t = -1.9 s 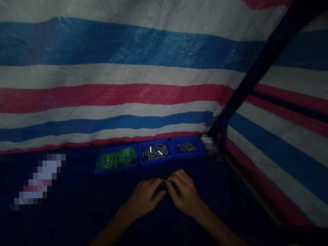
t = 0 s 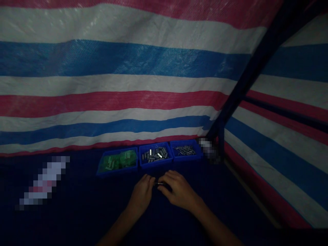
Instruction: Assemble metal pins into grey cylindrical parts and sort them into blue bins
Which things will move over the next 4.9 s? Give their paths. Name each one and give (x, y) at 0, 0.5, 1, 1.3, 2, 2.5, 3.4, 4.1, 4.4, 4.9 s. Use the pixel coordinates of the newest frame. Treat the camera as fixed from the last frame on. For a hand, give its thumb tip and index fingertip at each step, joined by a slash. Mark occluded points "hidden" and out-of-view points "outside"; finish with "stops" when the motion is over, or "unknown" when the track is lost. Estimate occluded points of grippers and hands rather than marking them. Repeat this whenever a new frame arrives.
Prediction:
thin metal pin: hidden (177, 189) (177, 189) (177, 188) (167, 183) (167, 183) hidden hidden hidden hidden
thin metal pin: hidden (178, 192) (178, 192) (178, 192) hidden hidden (175, 186) (168, 182) (166, 181) (160, 179)
left hand: (153, 177)/(155, 187) (166, 194)/(169, 190) (173, 201)/(172, 197) (173, 196)/(172, 192) (161, 180)/(164, 186) (164, 181)/(164, 190) (172, 194)/(172, 188) (168, 192)/(170, 180) (168, 190)/(172, 177) (157, 177)/(157, 185)
right hand: (160, 186)/(159, 186) (199, 153)/(204, 144) (206, 157)/(214, 151) (207, 158)/(218, 150) (172, 182)/(170, 177) (169, 184)/(171, 185) (207, 158)/(211, 152) (166, 177)/(164, 176) (171, 173)/(168, 174) (163, 181)/(162, 183)

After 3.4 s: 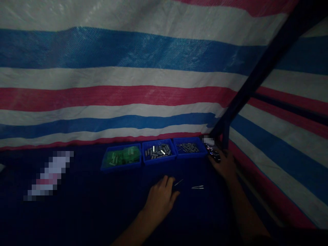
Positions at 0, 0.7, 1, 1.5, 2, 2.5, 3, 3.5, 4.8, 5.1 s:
thin metal pin: (178, 182) (172, 179) (169, 178) (164, 175) (172, 184) (172, 182) (169, 182) (169, 176) hidden hidden
thin metal pin: (197, 189) (197, 189) (197, 189) (197, 189) (197, 189) (197, 189) hidden hidden (198, 193) (182, 166)
left hand: (175, 190)/(175, 184) (171, 188)/(172, 177) (171, 186)/(175, 174) (160, 174)/(160, 181) (168, 183)/(164, 193) (167, 181)/(170, 182) (167, 180)/(165, 192) (164, 176)/(163, 181) (198, 194)/(195, 192) (178, 166)/(180, 173)
right hand: (210, 156)/(214, 150) (169, 174)/(167, 173) (174, 170)/(171, 171) (167, 177)/(166, 179) (208, 154)/(219, 148) (217, 151)/(220, 149) (173, 182)/(172, 181) (173, 179)/(173, 180) (200, 162)/(189, 161) (185, 169)/(184, 166)

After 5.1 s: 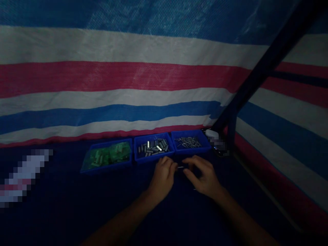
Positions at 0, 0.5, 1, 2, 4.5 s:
blue plastic bin: (190, 142) (190, 142) (190, 142) (190, 142) (197, 152)
pile of metal pins: (189, 142) (189, 142) (189, 142) (189, 142) (196, 152)
left hand: (176, 164)/(178, 173) (177, 164)/(175, 176) (205, 190)/(203, 184) (162, 181)/(167, 176) outside
right hand: (185, 169)/(183, 165) (184, 166)/(183, 172) (203, 142)/(205, 139) (170, 190)/(169, 194) (206, 158)/(206, 147)

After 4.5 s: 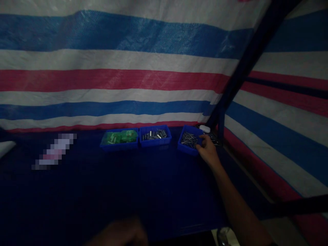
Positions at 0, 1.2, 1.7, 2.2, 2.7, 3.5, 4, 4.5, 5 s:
blue plastic bin: (155, 136) (159, 144) (158, 141) (159, 138) (160, 141) (159, 142) (161, 144) (159, 146) (149, 129)
blue plastic bin: (191, 140) (186, 141) (181, 141) (182, 141) (183, 141) (184, 139) (180, 139) (183, 141) (189, 142)
pile of grey cylindrical parts: (155, 135) (159, 144) (158, 141) hidden hidden hidden (168, 152) (163, 158) (163, 158)
pile of metal pins: (190, 140) (186, 141) (181, 142) (181, 143) (182, 144) (181, 146) (175, 151) (177, 155) (185, 153)
left hand: (151, 215)/(160, 203) (155, 156)/(158, 151) (158, 154)/(158, 147) (158, 149)/(164, 144) (163, 155)/(164, 138) (163, 157)/(159, 140) (163, 160)/(162, 142) (154, 158)/(152, 136) (137, 138)/(138, 121)
right hand: (197, 144)/(198, 137) (200, 139)/(197, 135) (187, 144)/(191, 133) (186, 144)/(191, 135) (196, 141)/(196, 137) (189, 145)/(193, 133) (183, 149)/(186, 137) (186, 148)/(193, 135) (203, 152)/(204, 138)

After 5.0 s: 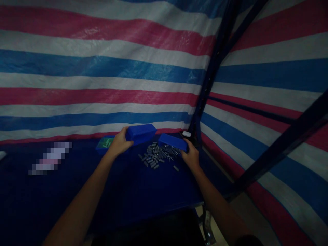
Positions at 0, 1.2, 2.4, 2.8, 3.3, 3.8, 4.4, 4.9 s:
blue plastic bin: (105, 146) (105, 146) (105, 146) (105, 146) (105, 146) (97, 150) (123, 153) (107, 143)
blue plastic bin: (141, 133) (144, 135) (146, 138) stops
blue plastic bin: (173, 143) (169, 136) stops
pile of green plastic bags: (106, 143) (106, 143) (106, 143) (106, 143) (106, 143) (98, 147) (145, 159) (145, 162)
left hand: (131, 141)/(132, 128) (134, 131)/(135, 131) (141, 136)/(140, 132) (143, 136)/(141, 132) (102, 146)/(98, 136) (87, 150)/(83, 131) (129, 152)/(140, 138) (100, 147)/(96, 139)
right hand: (183, 150)/(184, 139) (177, 130)/(178, 131) (178, 136)/(177, 132) (177, 134)/(177, 132) (167, 149)/(166, 146) (167, 155)/(166, 152) (145, 176)/(151, 155) (155, 180)/(156, 169)

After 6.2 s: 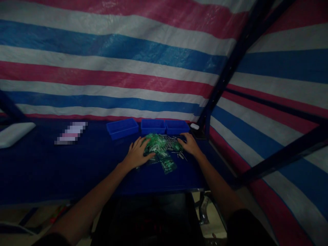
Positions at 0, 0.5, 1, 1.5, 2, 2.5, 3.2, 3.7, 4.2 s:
pile of green plastic bags: (158, 147) (158, 146) (157, 148) (152, 151) (152, 151) (152, 151) (154, 151) (152, 151) (155, 153)
left hand: (153, 154)/(150, 140) (155, 141)/(153, 132) (159, 146)/(157, 138) (146, 134)/(145, 128) (134, 133)/(131, 128) (135, 132)/(133, 127) (154, 139)/(153, 136) (148, 133)/(150, 131) (148, 137)/(153, 134)
right hand: (179, 139)/(179, 135) (172, 138)/(173, 136) (162, 139)/(162, 135) (173, 134)/(174, 132) (172, 137)/(173, 138) (170, 139)/(172, 139) (161, 136)/(161, 137) (173, 131)/(173, 135) (176, 132)/(179, 132)

